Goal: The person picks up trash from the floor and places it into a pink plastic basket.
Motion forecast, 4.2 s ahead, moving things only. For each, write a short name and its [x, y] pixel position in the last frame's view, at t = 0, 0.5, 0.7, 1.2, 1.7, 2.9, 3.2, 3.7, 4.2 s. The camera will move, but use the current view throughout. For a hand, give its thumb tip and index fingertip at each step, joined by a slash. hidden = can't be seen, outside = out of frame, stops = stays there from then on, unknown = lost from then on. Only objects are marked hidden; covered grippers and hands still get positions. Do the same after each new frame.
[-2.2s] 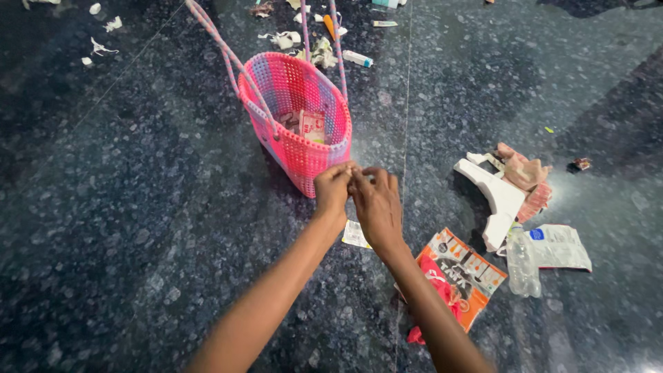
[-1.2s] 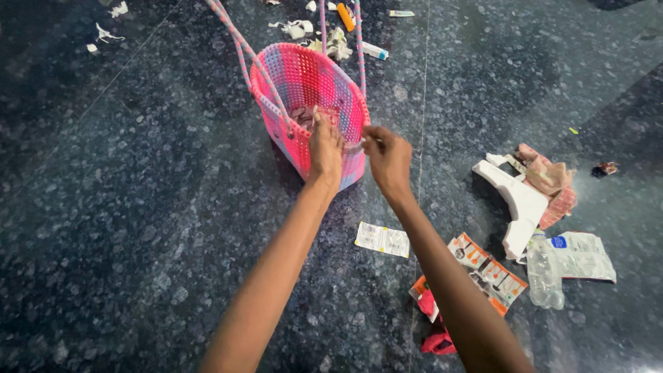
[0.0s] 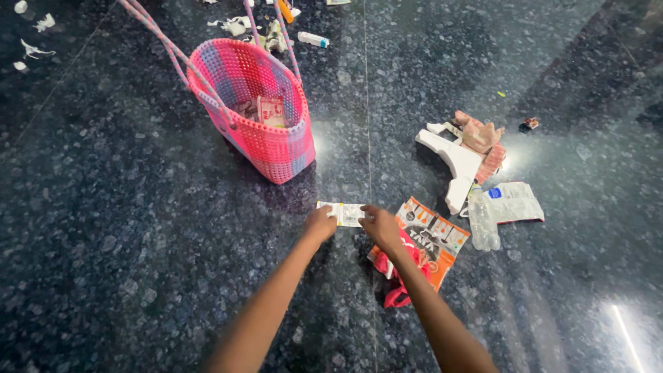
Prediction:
green Bru coffee sachet strip with silver back: [343, 213] [336, 212] [335, 217] [332, 205] [332, 165] [566, 188] [623, 171] outside outside
left hand: [334, 217]/[330, 207] [320, 219]/[318, 208] [318, 219]/[316, 209] [318, 206]/[309, 195] [320, 163]/[323, 149] [403, 160]/[396, 88] [434, 145]/[425, 136] [539, 139]/[526, 127] [567, 140]/[549, 109]
right hand: [361, 220]/[364, 208] [350, 220]/[361, 200] [348, 223]/[362, 202] [340, 210]/[340, 207] [341, 177]/[343, 169] [413, 152]/[423, 136] [472, 136]/[475, 121] [580, 122]/[571, 122] [612, 115]/[560, 105]

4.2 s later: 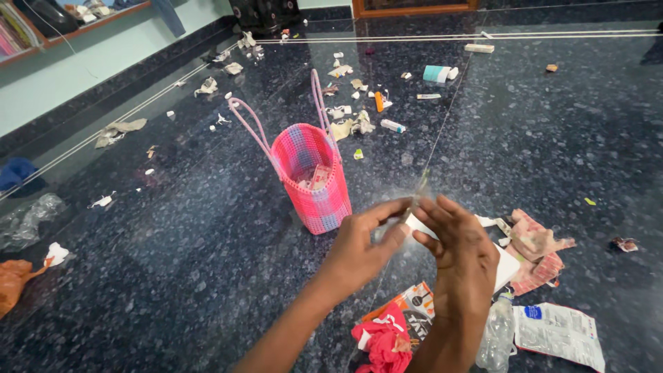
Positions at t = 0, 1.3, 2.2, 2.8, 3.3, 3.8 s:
green Bru coffee sachet strip with silver back: [416, 199] [410, 197] [425, 164] [392, 172] [403, 157] [395, 144]
left hand: [406, 228]/[408, 202] [393, 189]/[395, 192] [397, 161]/[410, 153] [366, 172]/[378, 163] [384, 166]/[386, 146] [385, 164]/[403, 148]
right hand: [477, 219]/[446, 204] [431, 208]/[432, 199] [451, 173]/[452, 167] [410, 182]/[411, 170] [408, 170]/[413, 156] [406, 168]/[398, 152]

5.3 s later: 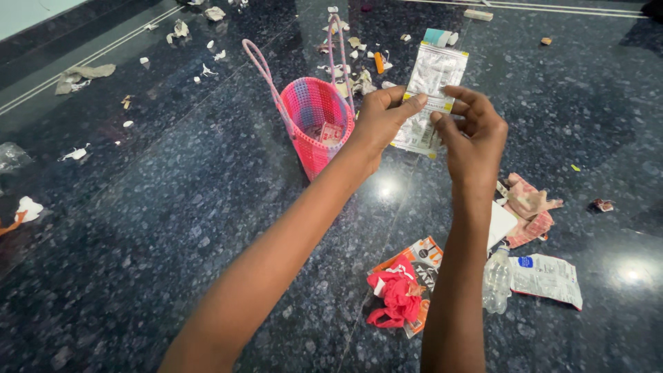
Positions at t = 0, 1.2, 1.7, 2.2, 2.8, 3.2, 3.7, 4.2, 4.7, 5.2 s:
green Bru coffee sachet strip with silver back: [431, 99] [374, 145] [358, 149] [327, 152] [332, 136] [338, 146] [337, 144] [342, 148] stops
left hand: [423, 98]/[430, 100] [363, 139]/[354, 113] [346, 155]/[351, 137] [314, 154]/[314, 136] [323, 142]/[328, 125] [329, 145]/[331, 131] [333, 158]/[334, 145] [333, 144]/[333, 134] [337, 143]/[335, 133] [345, 143]/[341, 125]
right hand: [434, 116]/[446, 91] [379, 159]/[386, 135] [368, 150]/[369, 138] [345, 154]/[348, 139] [344, 150]/[345, 140] [343, 154]/[345, 145] [346, 158]/[348, 149] [346, 155]/[347, 147] [344, 161]/[349, 146] [370, 166]/[374, 155]

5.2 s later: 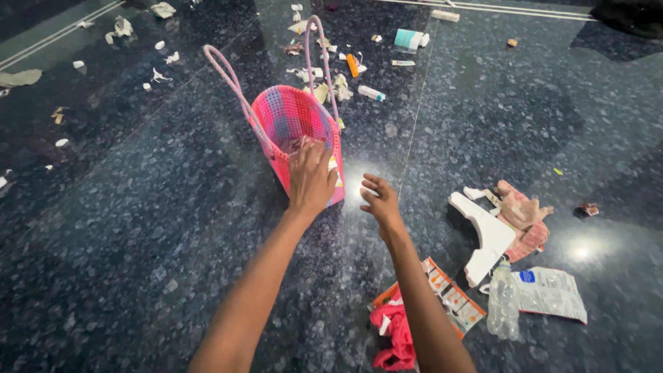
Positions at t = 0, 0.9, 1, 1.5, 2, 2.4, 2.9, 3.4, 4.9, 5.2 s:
small tan scrap: [430, 337] [430, 337] [430, 337] [439, 319] [448, 301] [429, 278] [381, 238] [308, 143] hidden hidden
left hand: [336, 171]/[330, 150] [413, 285]/[412, 271] [415, 297]/[414, 285] [410, 304]/[421, 299] [420, 293]/[426, 285] [416, 282]/[418, 265] [376, 234]/[377, 231] [314, 145]/[316, 145] [394, 300]/[398, 295] [395, 304]/[400, 298]
right hand: [363, 191]/[366, 177] [445, 246]/[444, 238] [448, 256]/[446, 247] [417, 328]/[419, 305] [441, 290]/[446, 289] [421, 265]/[428, 265] [386, 231]/[388, 226] [325, 149]/[326, 143] [415, 287]/[415, 278] [406, 303]/[411, 289]

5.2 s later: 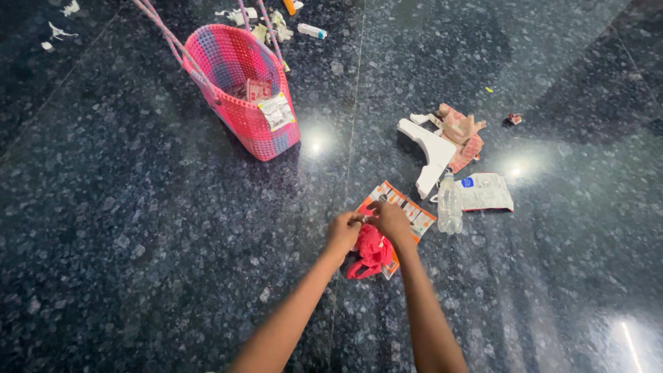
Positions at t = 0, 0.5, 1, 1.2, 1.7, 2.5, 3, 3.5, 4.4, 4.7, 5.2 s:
twisted white paper scrap: [364, 219] [372, 202] [371, 187] [372, 186] [373, 179] [370, 174] [371, 178] [356, 182] [361, 173] stops
left hand: [359, 223]/[362, 217] [343, 213]/[347, 206] [367, 209]/[367, 197] [374, 207]/[367, 192] [364, 189]/[362, 186] [366, 192]/[360, 189] [370, 186]/[366, 172] [352, 182]/[354, 176] [359, 177]/[358, 169] [358, 177]/[360, 171] [356, 177]/[355, 175]
right hand: [368, 220]/[371, 208] [376, 204]/[377, 197] [372, 191]/[371, 189] [371, 189]/[372, 187] [371, 183]/[368, 188] [368, 178]/[367, 181] [376, 178]/[374, 175] [364, 187]/[359, 185] [369, 175]/[369, 173] [370, 175]/[370, 173] [364, 181]/[361, 176]

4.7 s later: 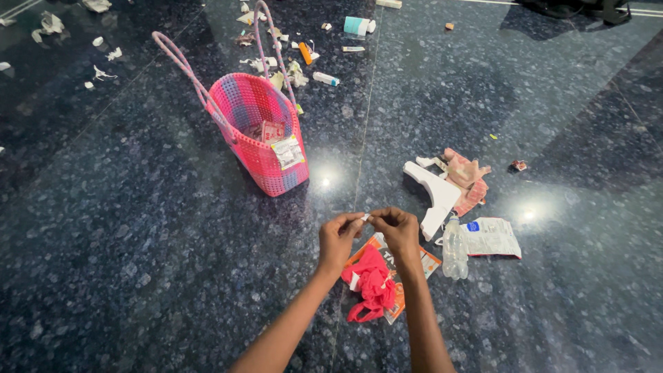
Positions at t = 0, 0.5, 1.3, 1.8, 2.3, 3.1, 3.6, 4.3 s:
twisted white paper scrap: [366, 217] [362, 220] [362, 223] [355, 221] [314, 213] hidden hidden hidden
left hand: [360, 221]/[363, 215] [358, 220]/[358, 219] [360, 225]/[356, 216] [352, 226]/[354, 215] [313, 217]/[315, 214] [259, 132]/[261, 127] [301, 180]/[307, 175] [359, 256]/[365, 254]
right hand: [373, 219]/[373, 217] [366, 225]/[363, 220] [369, 223]/[371, 216] [360, 220]/[369, 213] [318, 218]/[319, 203] [274, 161]/[280, 136] [310, 197]/[314, 175] [387, 250]/[384, 244]

